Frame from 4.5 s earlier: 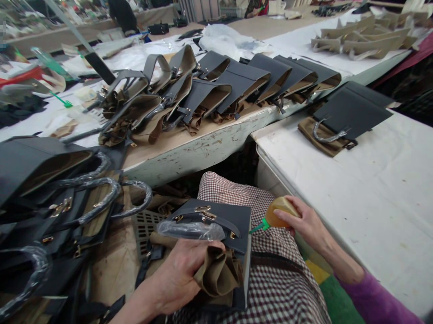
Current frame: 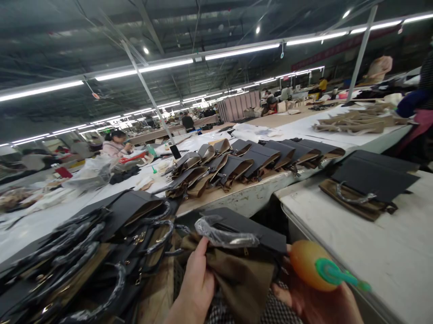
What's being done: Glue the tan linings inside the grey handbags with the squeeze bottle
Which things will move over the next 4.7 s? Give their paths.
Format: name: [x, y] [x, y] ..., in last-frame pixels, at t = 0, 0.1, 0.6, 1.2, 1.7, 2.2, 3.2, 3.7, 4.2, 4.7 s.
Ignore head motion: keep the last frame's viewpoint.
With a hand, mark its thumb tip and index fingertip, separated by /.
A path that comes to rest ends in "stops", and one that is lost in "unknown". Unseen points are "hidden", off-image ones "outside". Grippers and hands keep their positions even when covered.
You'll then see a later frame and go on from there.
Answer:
amber squeeze glue bottle with green nozzle: [314, 265] [305, 262] [279, 251] [279, 251] [278, 239] [277, 244] [279, 232] [310, 239] [316, 234] [294, 217]
grey handbag with tan lining: [237, 254] [232, 259] [227, 237] [228, 234] [230, 237] [225, 249] [219, 245] [215, 241] [239, 282] [242, 277]
right hand: [317, 258]/[296, 247] [308, 257]/[291, 243] [285, 239]/[278, 235] [282, 240]/[276, 236] [281, 228]/[271, 230] [277, 230]/[264, 235] [289, 226]/[265, 227] [313, 233]/[307, 234] [312, 231]/[314, 217] [286, 221]/[293, 205]

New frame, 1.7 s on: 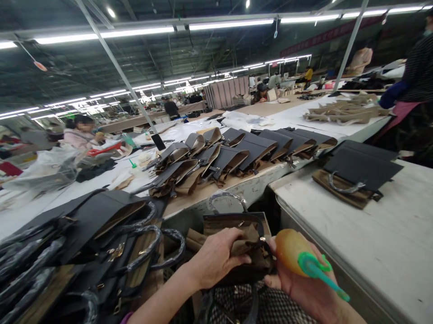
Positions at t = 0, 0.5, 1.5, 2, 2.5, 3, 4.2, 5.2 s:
amber squeeze glue bottle with green nozzle: [296, 253] [294, 257] [298, 244] [331, 247] [336, 242] [310, 222] [304, 222] [320, 241]
grey handbag with tan lining: [233, 249] [228, 266] [222, 264] [215, 258] [246, 302] [251, 297] stops
left hand: [247, 258]/[245, 243] [243, 268]/[251, 254] [240, 260]/[249, 260] [179, 230]/[183, 222] [233, 225]/[231, 222] [247, 223]/[243, 222] [249, 224]/[246, 222] [250, 226]/[248, 223]
right hand: [299, 238]/[286, 241] [292, 239]/[276, 245] [310, 237]/[279, 237] [336, 242]/[324, 241] [335, 239]/[330, 220] [302, 227]/[307, 206] [295, 230]/[297, 206] [312, 252]/[305, 224]

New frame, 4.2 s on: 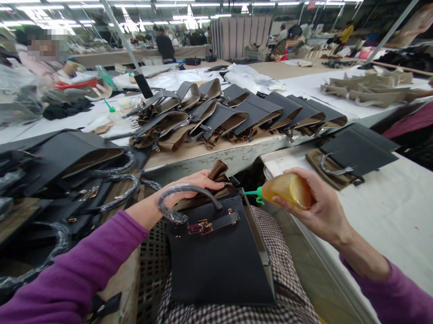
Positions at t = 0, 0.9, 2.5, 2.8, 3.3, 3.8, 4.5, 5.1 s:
amber squeeze glue bottle with green nozzle: [286, 192] [296, 211] [322, 217] [309, 216] [279, 199] [275, 202] [275, 206] [282, 213]
grey handbag with tan lining: [215, 248] [216, 247] hidden [207, 210] [212, 212] [213, 216] [212, 218] [210, 223]
right hand: [275, 198]/[284, 175] [285, 220]/[287, 194] [321, 212]/[311, 206] [308, 213]/[309, 205] [272, 201]/[281, 190] [268, 204]/[275, 192] [269, 209]/[276, 196] [277, 211]/[284, 203]

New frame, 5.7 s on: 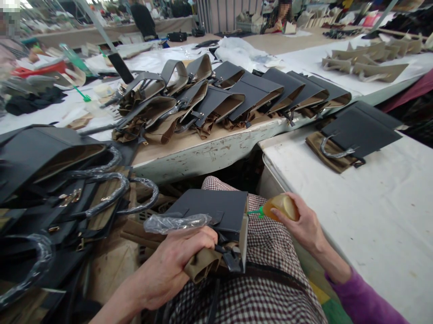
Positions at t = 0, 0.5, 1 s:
left hand: [204, 256]/[210, 264] [208, 271]/[213, 281] [209, 271]/[213, 280]
right hand: [273, 208]/[281, 198] [273, 204]/[277, 203] [275, 204]/[276, 206]

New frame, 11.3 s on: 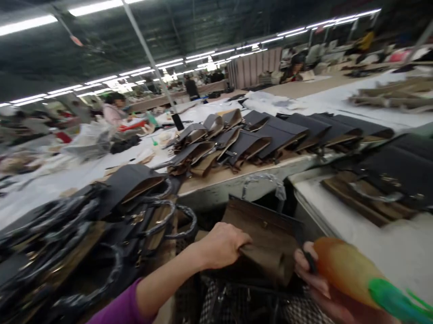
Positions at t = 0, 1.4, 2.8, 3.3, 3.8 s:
amber squeeze glue bottle with green nozzle: [348, 272] [325, 238] [354, 243] [342, 233] [342, 236]
grey handbag with tan lining: [260, 248] [274, 269] [251, 275] stops
left hand: [242, 249]/[249, 250] [293, 277]/[290, 274] [252, 210]/[252, 209] [253, 213]/[255, 211] [255, 216]/[256, 213]
right hand: [347, 254]/[315, 253] [329, 222]/[308, 227] [343, 246]/[353, 223] [330, 237]/[341, 215] [329, 242]/[337, 218]

